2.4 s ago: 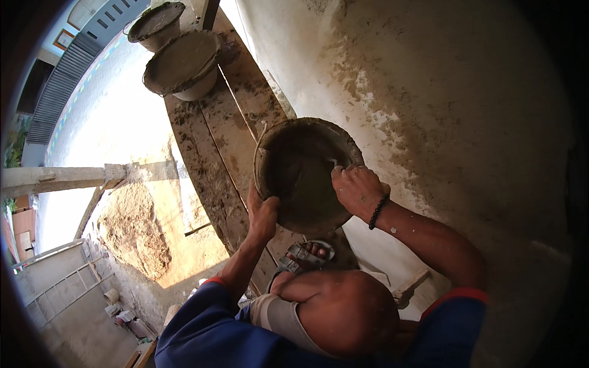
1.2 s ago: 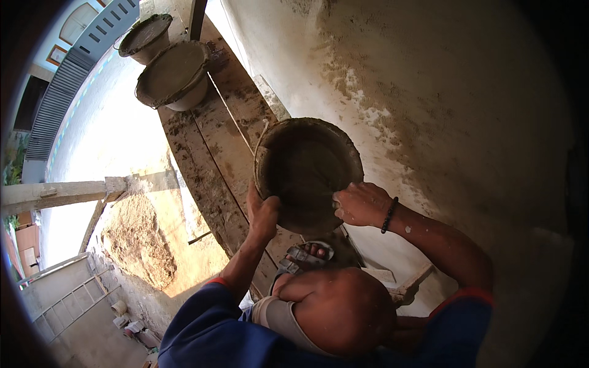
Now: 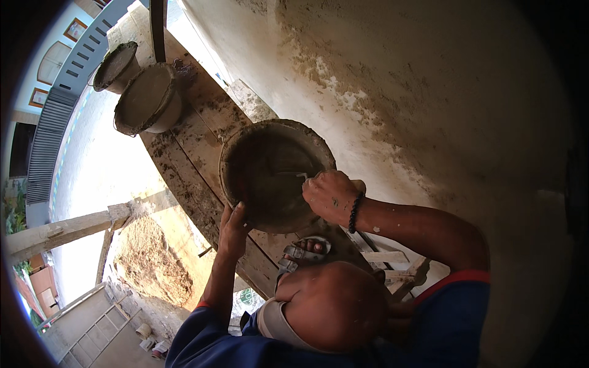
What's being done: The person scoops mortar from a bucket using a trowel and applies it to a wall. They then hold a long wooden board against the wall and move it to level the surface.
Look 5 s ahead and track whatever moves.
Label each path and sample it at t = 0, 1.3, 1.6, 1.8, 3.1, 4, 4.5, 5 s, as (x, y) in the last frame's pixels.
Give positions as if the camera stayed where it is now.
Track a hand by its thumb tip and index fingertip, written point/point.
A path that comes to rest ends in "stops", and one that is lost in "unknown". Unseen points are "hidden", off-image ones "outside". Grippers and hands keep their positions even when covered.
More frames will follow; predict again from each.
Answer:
dark mortar bucket with wire handle: (277, 176) (279, 176) (279, 172) (279, 175) (284, 171) (281, 174) (286, 173) (292, 178)
metal trowel with wooden handle: (302, 176) (278, 171) (290, 168) (280, 186) (307, 172) (293, 149) (307, 152) (306, 173)
left hand: (240, 203)/(242, 193) (247, 215)/(245, 216) (242, 209)/(242, 207) (234, 211)/(230, 201) (264, 206)/(265, 197) (262, 209)/(266, 201) (267, 207)/(269, 197) (274, 214)/(272, 200)
right hand: (323, 197)/(325, 192) (304, 214)/(302, 198) (323, 207)/(316, 190) (311, 218)/(302, 195) (322, 183)/(322, 181) (312, 166)/(316, 167) (335, 172)/(336, 167) (314, 174)/(314, 169)

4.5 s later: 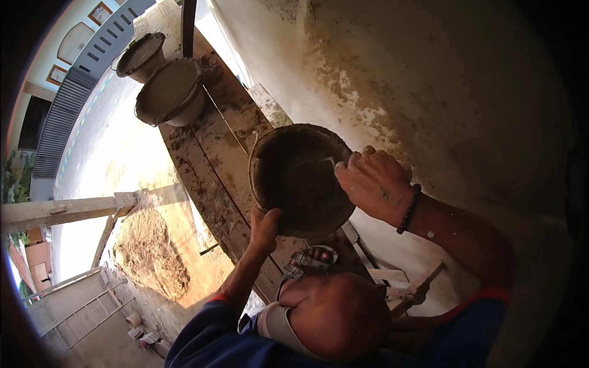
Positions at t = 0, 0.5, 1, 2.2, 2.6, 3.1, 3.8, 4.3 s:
dark mortar bucket with wire handle: (303, 180) (308, 186) (308, 187) (305, 176) (301, 171) (310, 161) (338, 164) (496, 219)
metal trowel with wooden handle: (327, 162) (323, 182) (320, 199) hidden hidden hidden (368, 181) (487, 267)
left hand: (280, 212)/(283, 203) (287, 219)/(286, 206) (287, 223)/(287, 208) (280, 210)/(282, 200) (282, 196)/(289, 194) (291, 193)/(298, 191) (308, 187)/(309, 175) (466, 280)/(443, 230)
right hand: (351, 183)/(353, 179) (330, 184)/(330, 180) (322, 208)/(327, 214) (358, 187)/(351, 194) (315, 209)/(324, 207) (317, 198)/(317, 191) (380, 208)/(378, 202) (480, 301)/(481, 289)

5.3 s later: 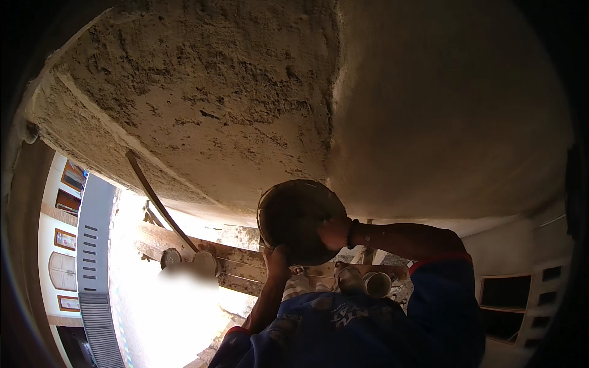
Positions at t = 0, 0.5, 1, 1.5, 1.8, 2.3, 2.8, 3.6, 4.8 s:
dark mortar bucket with wire handle: (302, 222) (314, 226) (314, 231) (304, 228) (297, 245) (309, 243) (313, 231) (273, 262) (304, 237)
metal trowel with wooden handle: (318, 226) (342, 193) (344, 240) (336, 222) (343, 246) (353, 186) (343, 231) (307, 255) (332, 237)
left hand: (286, 247)/(284, 237) (297, 256)/(292, 240) (295, 260)/(289, 242) (291, 259)/(285, 246) (286, 272)/(279, 262) (299, 272)/(293, 259) (304, 262)/(294, 246) (272, 287)/(262, 279) (293, 267)/(282, 251)
right hand: (331, 240)/(333, 237) (363, 197)/(358, 189) (358, 245)/(356, 233) (364, 222)/(360, 203) (378, 221)/(363, 207) (387, 178)/(376, 161) (362, 232)/(354, 225) (335, 236)/(321, 227) (355, 236)/(347, 227)

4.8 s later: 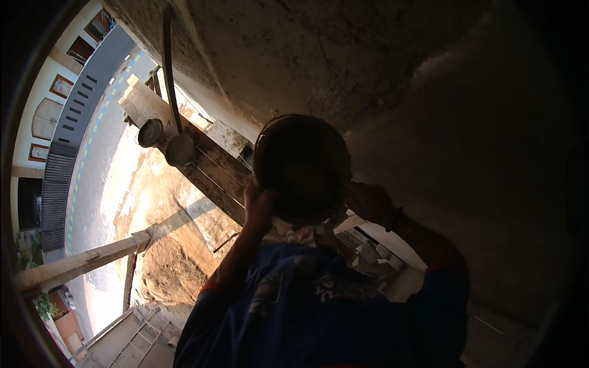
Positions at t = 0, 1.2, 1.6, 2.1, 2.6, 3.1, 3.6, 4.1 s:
dark mortar bucket with wire handle: (302, 169) (285, 180) (330, 159) (328, 151) (314, 162) (328, 161) (320, 153) (277, 146)
metal trowel with wooden handle: (327, 187) (346, 167) (347, 180) (365, 166) (464, 74) (372, 150) (346, 177) (326, 174)
left hand: (274, 194)/(271, 171) (258, 199)/(258, 182) (292, 175)/(295, 151) (288, 169)/(291, 149) (284, 182)/(285, 169) (287, 181)/(291, 153) (280, 173)/(281, 149) (243, 174)/(243, 154)
right hand: (348, 200)/(346, 187) (373, 179)/(371, 164) (361, 192)/(357, 178) (389, 189)/(392, 170) (491, 123)/(500, 98) (390, 167)/(390, 151) (362, 193)/(358, 178) (391, 177)/(381, 140)

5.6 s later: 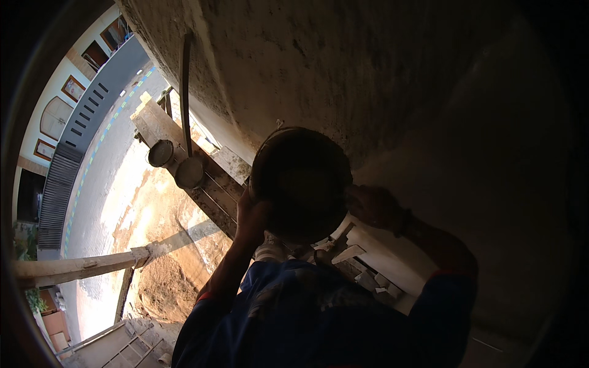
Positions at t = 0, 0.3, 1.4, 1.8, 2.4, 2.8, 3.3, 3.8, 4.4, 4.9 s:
dark mortar bucket with wire handle: (301, 184) (270, 178) (308, 175) (287, 169) (242, 175) (273, 171) (328, 175) (321, 179) (290, 188) (319, 182)
metal trowel with wooden handle: (328, 191) (302, 181) (332, 193) (315, 175) (286, 99) (344, 113) (346, 193) (348, 185) (408, 86) (366, 160)
left hand: (270, 203)/(269, 182) (242, 199)/(242, 185) (274, 189)/(274, 162) (255, 188)/(254, 167) (214, 202)/(209, 182) (234, 196)/(232, 172) (288, 189)/(290, 159) (284, 195)/(280, 168) (253, 218)/(245, 190) (283, 202)/(281, 168)
right hand: (350, 209)/(349, 192) (349, 197)/(338, 166) (342, 200)/(339, 190) (338, 187)/(335, 173) (329, 96)/(328, 80) (374, 126)/(369, 102) (358, 202)/(354, 190) (366, 203)/(366, 184) (446, 111)/(439, 87) (392, 169)/(387, 151)

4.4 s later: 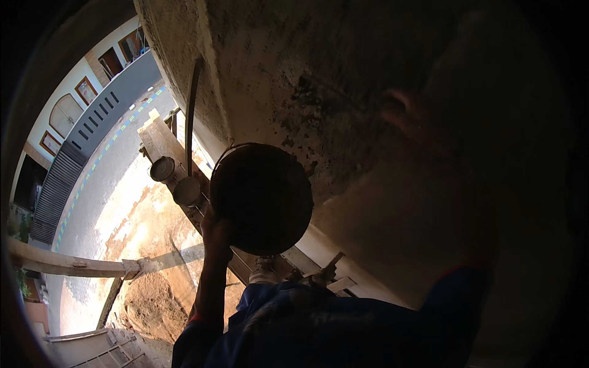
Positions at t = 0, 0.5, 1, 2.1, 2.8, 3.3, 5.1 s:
dark mortar bucket with wire handle: (261, 199) (286, 194) (291, 187) (233, 185) (270, 169) (239, 158) (234, 148)
metal trowel with wooden handle: (354, 103) (326, 173) (307, 210) outside (298, 190) (272, 163) (261, 169)
left hand: (228, 222)/(223, 199) (253, 209)/(254, 181) (257, 201)/(258, 172) (203, 208)/(198, 182) (238, 179)/(238, 155) (208, 174)/(207, 152) (203, 163)/(204, 139)
right hand: (387, 119)/(384, 100) (351, 180)/(345, 164) (318, 217)/(314, 206) (389, 24)/(394, 8) (302, 194)/(300, 186) (293, 177)/(292, 162) (272, 176)/(270, 163)

